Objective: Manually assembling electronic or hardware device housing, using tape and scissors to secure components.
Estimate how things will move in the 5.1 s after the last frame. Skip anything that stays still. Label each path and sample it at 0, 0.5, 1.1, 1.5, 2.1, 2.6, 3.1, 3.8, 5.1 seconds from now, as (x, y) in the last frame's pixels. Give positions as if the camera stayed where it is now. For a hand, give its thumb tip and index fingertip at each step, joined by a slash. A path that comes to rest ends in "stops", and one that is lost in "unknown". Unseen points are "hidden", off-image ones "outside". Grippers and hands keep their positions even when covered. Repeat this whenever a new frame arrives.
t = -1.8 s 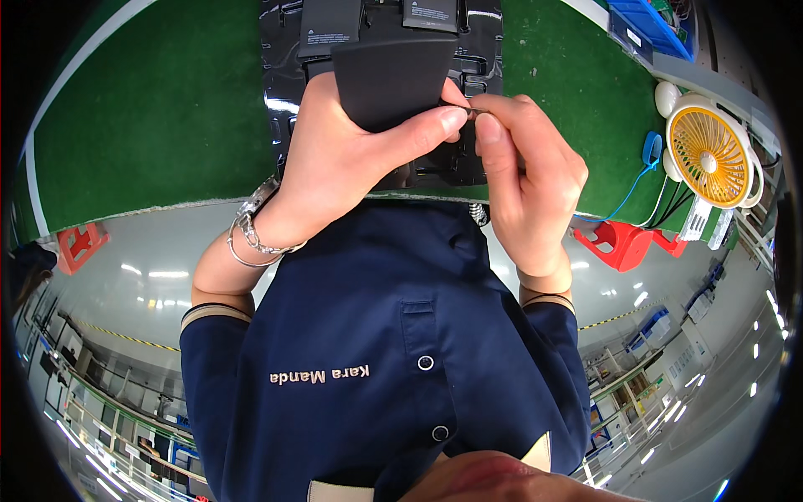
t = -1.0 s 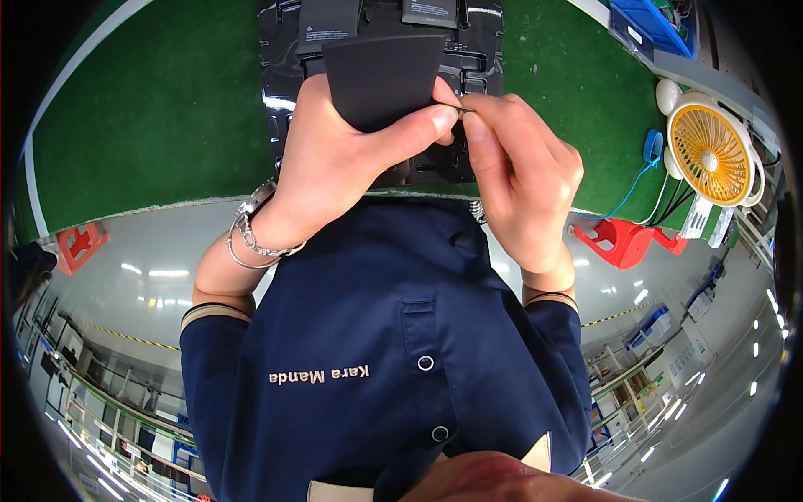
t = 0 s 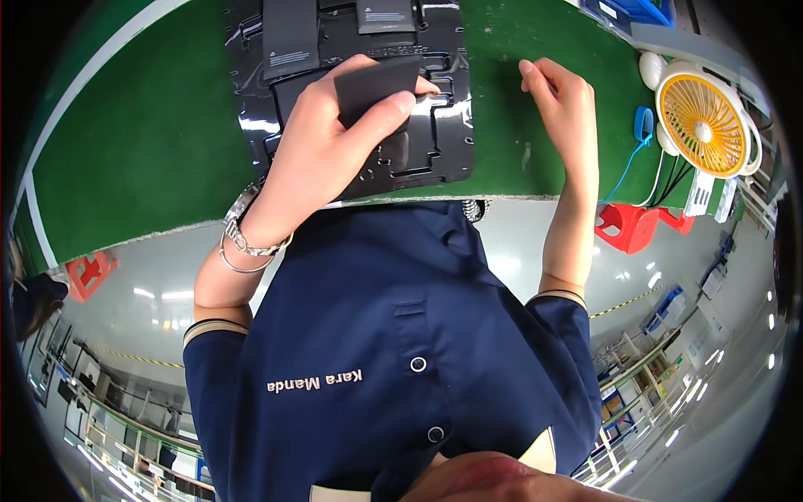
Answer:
flat black battery with flex cable: (376, 90) (403, 108) (387, 84) stops
flat black battery with flex cable: (292, 97) (292, 97) (292, 97) (300, 116) (321, 173) (316, 114) (319, 116) (320, 117) (314, 116)
small white plastic pry tool: hidden (539, 62) (560, 113) (548, 120) (497, 141) hidden hidden hidden hidden
left hand: (404, 98)/(417, 83) (407, 97)/(387, 64) (308, 177)/(305, 134) (293, 162)/(281, 100) (372, 208)/(367, 161) (385, 136)/(387, 130) (382, 131)/(384, 128) stops
right hand: (520, 65)/(526, 82) (511, 55)/(538, 66) (531, 87)/(537, 99) (509, 95)/(517, 102) (443, 131)/(459, 132) (420, 135)/(420, 135) (409, 131)/(413, 129) (408, 132)/(409, 128) (408, 130)/(407, 126)

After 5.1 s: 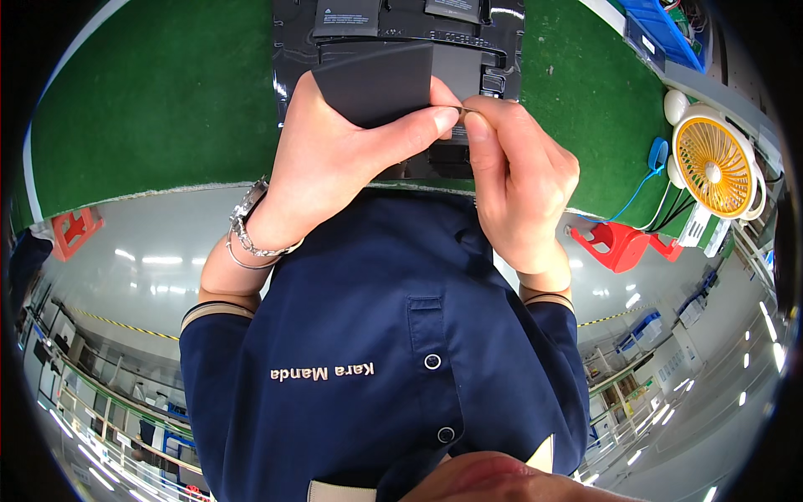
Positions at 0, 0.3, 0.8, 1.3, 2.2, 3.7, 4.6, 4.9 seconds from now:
flat black battery with flex cable: (458, 68) (458, 68) (458, 68) (458, 68) (458, 68) (458, 68) (458, 68) (451, 100)
flat black battery with flex cable: (375, 83) (374, 83) (378, 84) (377, 78) (378, 84) (323, 106) (340, 107) (327, 108)
left hand: (440, 115)/(443, 110) (441, 116)/(443, 111) (438, 115)/(441, 110) (442, 113)/(445, 108) (438, 113)/(444, 106) (355, 89)/(376, 80) (344, 77)/(326, 47) (377, 71)/(359, 27)
right hand: (464, 120)/(467, 116) (463, 122)/(467, 115) (463, 121)/(470, 118) (466, 115)/(466, 110) (462, 116)/(468, 112) (482, 121)/(488, 134) (549, 75)/(578, 89) (466, 147)/(466, 90)

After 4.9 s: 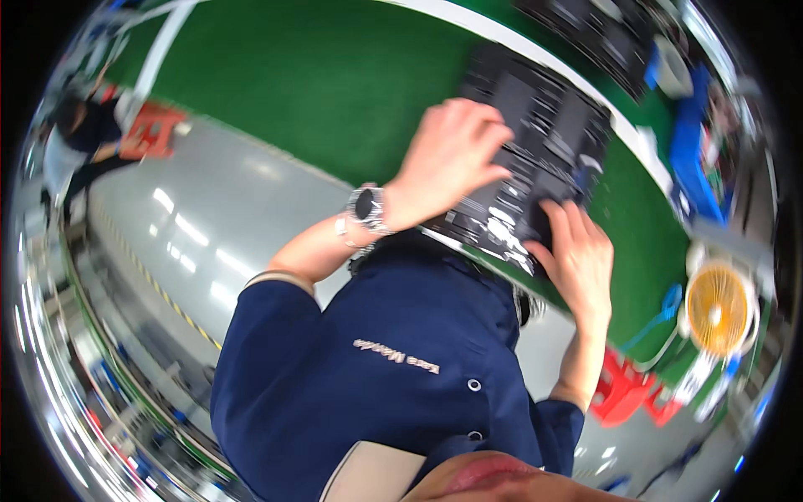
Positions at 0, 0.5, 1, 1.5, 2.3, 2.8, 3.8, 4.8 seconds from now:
flat black battery with flex cable: (545, 207) (525, 211) (499, 216) (517, 178) (530, 175) (526, 176) (526, 179) (533, 183)
flat black battery with flex cable: (482, 173) (501, 155) stops
left hand: (499, 172)/(503, 137) (544, 198)/(561, 238) (544, 226)/(555, 230) (544, 212)/(544, 215) (542, 205)/(538, 209) (538, 204)/(537, 204) stops
right hand: (534, 249)/(549, 207) (559, 231)/(568, 225) (573, 248)/(575, 240) (570, 235)/(565, 229) (552, 221)/(552, 217) (548, 220)/(550, 212) (544, 222)/(547, 213) (548, 223)/(552, 218)

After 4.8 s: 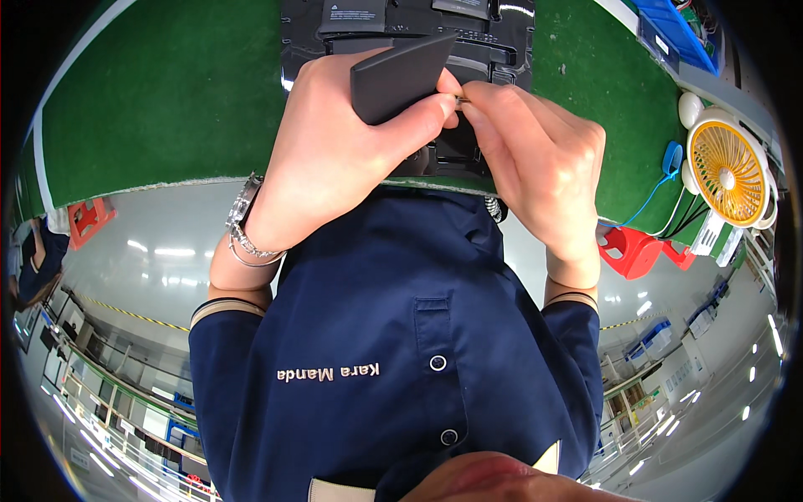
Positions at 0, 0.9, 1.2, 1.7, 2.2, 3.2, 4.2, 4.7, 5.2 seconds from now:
flat black battery with flex cable: (399, 78) (386, 69) (418, 100) (428, 113) (412, 90) (408, 70) (392, 53) (400, 54) (405, 59)
small white plastic pry tool: hidden hidden hidden (628, 96) hidden hidden (625, 112) stops
piece of white tape: outside outside outside outside outside (572, 124) (591, 176) (608, 112) (615, 81)
left hand: (443, 103)/(447, 95) (444, 92)/(452, 93) (463, 117)/(479, 108) (456, 103)/(472, 90) (466, 102)/(472, 94) (479, 86)/(477, 83) (471, 76)/(472, 71) (478, 79)/(479, 75) (476, 79)/(476, 79)
right hand: (477, 113)/(479, 107) (563, 81)/(565, 96) (564, 70)/(569, 85) (607, 81)/(627, 79) outside (534, 120)/(565, 127) (561, 138)/(591, 150) (568, 92)/(595, 98) (603, 69)/(625, 92)

